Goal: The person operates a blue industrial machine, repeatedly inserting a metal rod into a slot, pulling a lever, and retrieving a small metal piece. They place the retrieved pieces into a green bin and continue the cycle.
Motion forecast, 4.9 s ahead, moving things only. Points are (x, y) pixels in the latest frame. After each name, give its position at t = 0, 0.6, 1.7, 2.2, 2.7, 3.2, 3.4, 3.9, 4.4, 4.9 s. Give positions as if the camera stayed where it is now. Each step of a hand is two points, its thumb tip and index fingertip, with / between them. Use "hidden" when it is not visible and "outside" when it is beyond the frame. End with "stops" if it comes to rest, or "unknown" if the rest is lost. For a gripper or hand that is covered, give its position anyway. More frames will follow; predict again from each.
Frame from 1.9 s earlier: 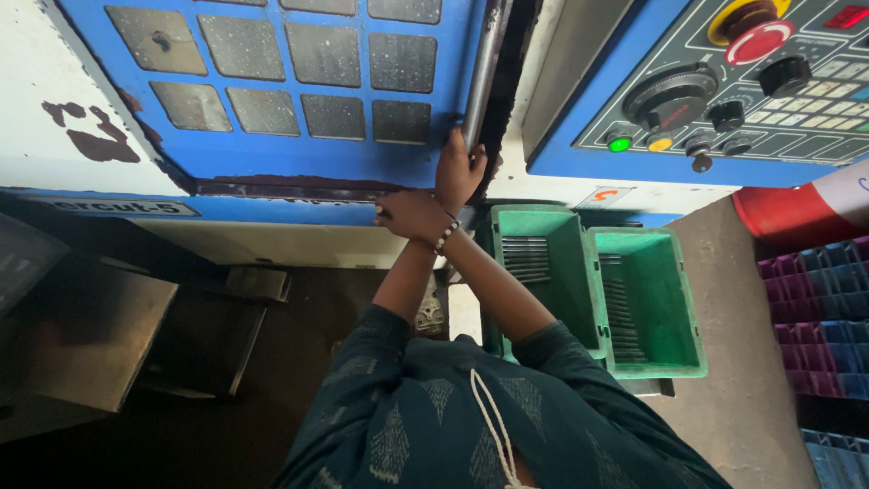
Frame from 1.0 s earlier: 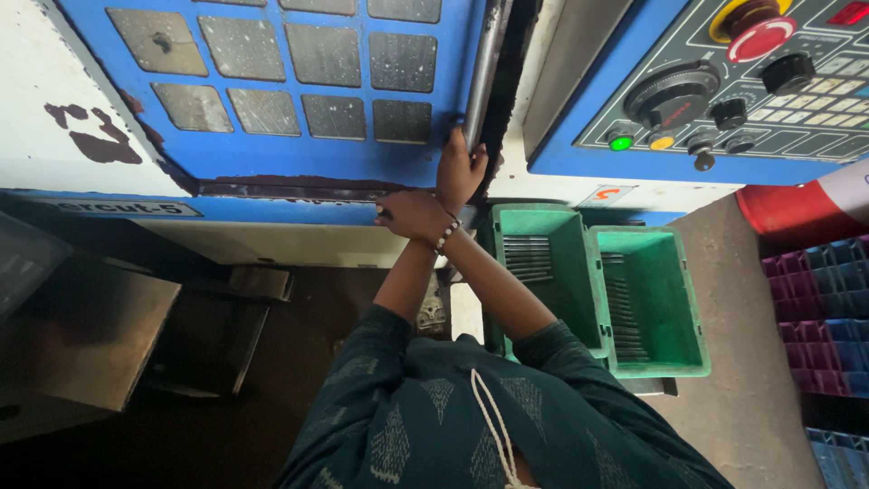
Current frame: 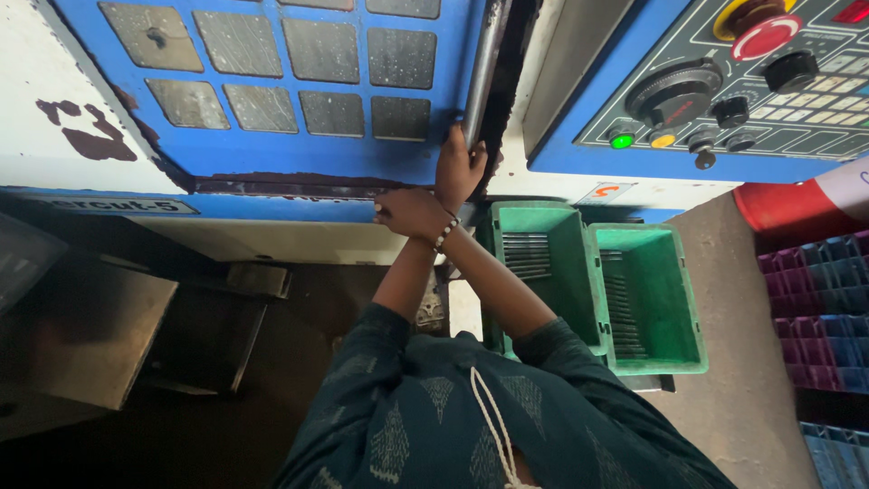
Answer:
blue sliding door with gray window panes: (301, 69) (301, 69) (301, 69) (283, 70) (218, 79) (205, 76) (208, 74) (195, 52) (155, 70) (153, 75)
short steel rod: (382, 212) (382, 211) (369, 204) (346, 196) (282, 206) (258, 205) (254, 193) (302, 114) (348, 140) (296, 87)
left hand: (482, 144)/(465, 123) (482, 143)/(464, 121) (486, 160)/(478, 133) (469, 167)/(461, 130) (421, 157)/(406, 139) (388, 147)/(372, 139) (389, 147)/(373, 143) (367, 159)/(358, 142) (270, 142)/(254, 130) (224, 126)/(217, 125)
right hand: (376, 219)/(382, 211) (376, 221)/(379, 209) (355, 200)/(365, 200) (333, 194)/(343, 185) (276, 210)/(285, 203) (255, 213)/(263, 207) (249, 201)/(253, 188) (343, 119)/(298, 125) (345, 85)/(341, 100) (302, 45)/(296, 57)

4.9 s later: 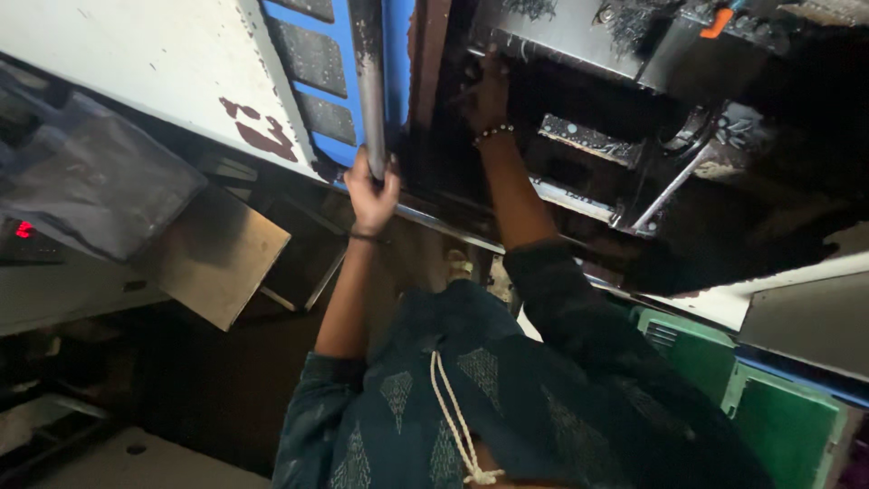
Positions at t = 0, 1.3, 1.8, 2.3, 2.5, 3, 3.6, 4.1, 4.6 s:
blue sliding door with gray window panes: (333, 75) (319, 82) (322, 92) (325, 81) (325, 80) (337, 97) (413, 161) (445, 183) (445, 183)
short steel rod: (468, 90) (464, 89) (464, 80) (475, 79) (478, 75) (481, 54) hidden hidden hidden
short steel rod: (479, 53) (479, 57) (479, 65) (483, 93) (485, 107) (489, 138) (750, 400) (840, 394) (568, 296)
left hand: (392, 157)/(385, 155) (383, 162)/(379, 170) (382, 163)/(380, 172) (389, 173)/(385, 176) (388, 175)/(385, 177) (397, 158)/(385, 141) (509, 302)/(500, 245) (227, 361)/(213, 344) (186, 397)/(170, 375)
right hand: (496, 45)/(481, 50) (490, 33)/(476, 56) (438, 81)/(469, 64) (439, 80)/(453, 65) (437, 84)/(479, 66) (486, 121)/(516, 97) (749, 400)/(774, 380) (864, 386)/outside (542, 258)/(552, 244)

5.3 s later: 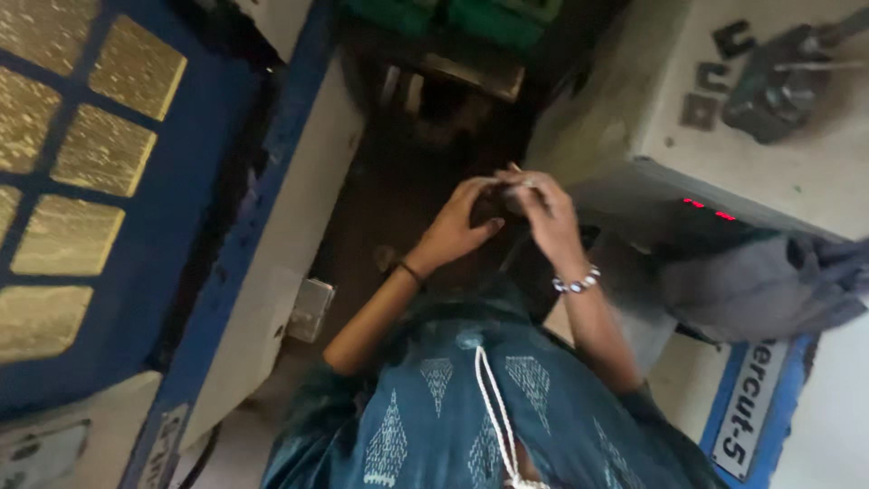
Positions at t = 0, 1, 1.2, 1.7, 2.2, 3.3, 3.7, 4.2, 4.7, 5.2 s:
blue sliding door with yellowish window panes: (95, 170) (95, 170) (95, 170) (75, 229) (51, 302) (41, 340) (11, 371) (19, 376) outside outside
short steel rod: (508, 187) (212, 41) (224, 43) (221, 61) (171, 219) (119, 290) (107, 316) (114, 319) (111, 328) (105, 333)
short steel rod: hidden hidden hidden outside (272, 90) (53, 199) (40, 200) (6, 176) (21, 177) (48, 224)
short steel rod: hidden hidden hidden hidden hidden hidden (24, 184) (21, 202) (20, 198) (13, 206)
left hand: (497, 225)/(491, 183) (191, 4)/outside (213, 6)/outside (227, 62)/(230, 55) (174, 193)/(174, 186) (141, 290)/(127, 279) (139, 306)/(136, 297) (150, 308)/(139, 292) (148, 316)/(135, 294) (142, 312)/(125, 292)
right hand: (523, 188)/(513, 187) outside outside outside (283, 61)/(272, 69) (36, 180)/(39, 194) (21, 153)/(15, 174) (12, 161)/(27, 187) (2, 160)/(21, 179) outside/(15, 215)

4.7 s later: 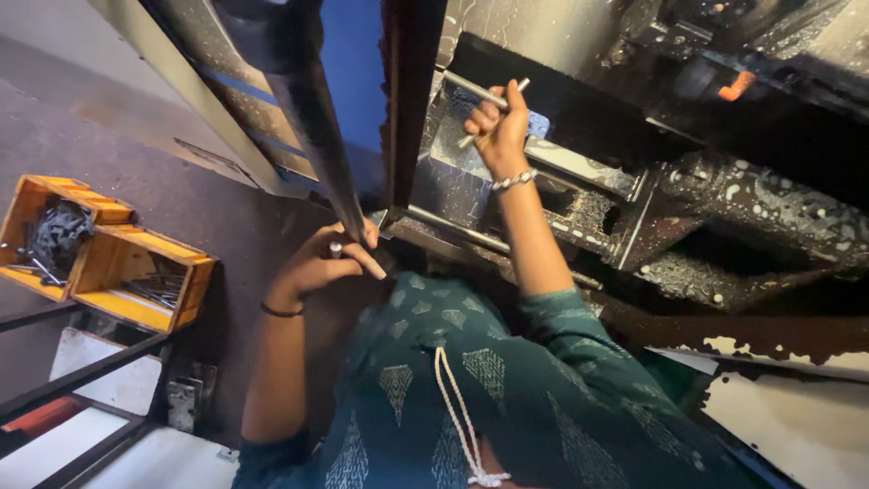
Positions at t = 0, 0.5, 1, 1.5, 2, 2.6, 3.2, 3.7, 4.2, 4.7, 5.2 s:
blue sliding door with yellowish window panes: (285, 95) (280, 99) (288, 106) (305, 114) (311, 132) (328, 187) (449, 215) (585, 264) (593, 391) stops
short steel rod: (342, 244) (337, 244) (337, 246) (346, 241) (343, 225) (323, 201) (479, 253) (575, 369) (521, 473) outside outside
short steel rod: (494, 113) (448, 127) (457, 78) (469, 80) (467, 85) (464, 92) hidden hidden hidden hidden hidden
short steel rod: (475, 90) (467, 81) (447, 105) (457, 117) (564, 295) outside outside (621, 460) outside outside outside
left hand: (354, 275)/(375, 268) (357, 274)/(376, 262) (355, 271)/(374, 259) (356, 267)/(373, 247) (365, 246)/(376, 251) (352, 207)/(353, 201) (491, 255)/(489, 243) (596, 358)/(604, 336) outside outside outside
right hand: (513, 79)/(494, 93) (477, 56)/(459, 80) (430, 101)/(482, 80) (434, 105)/(482, 77) (562, 300)/(552, 290) outside outside/(752, 469) (603, 468)/(634, 458) outside outside outside

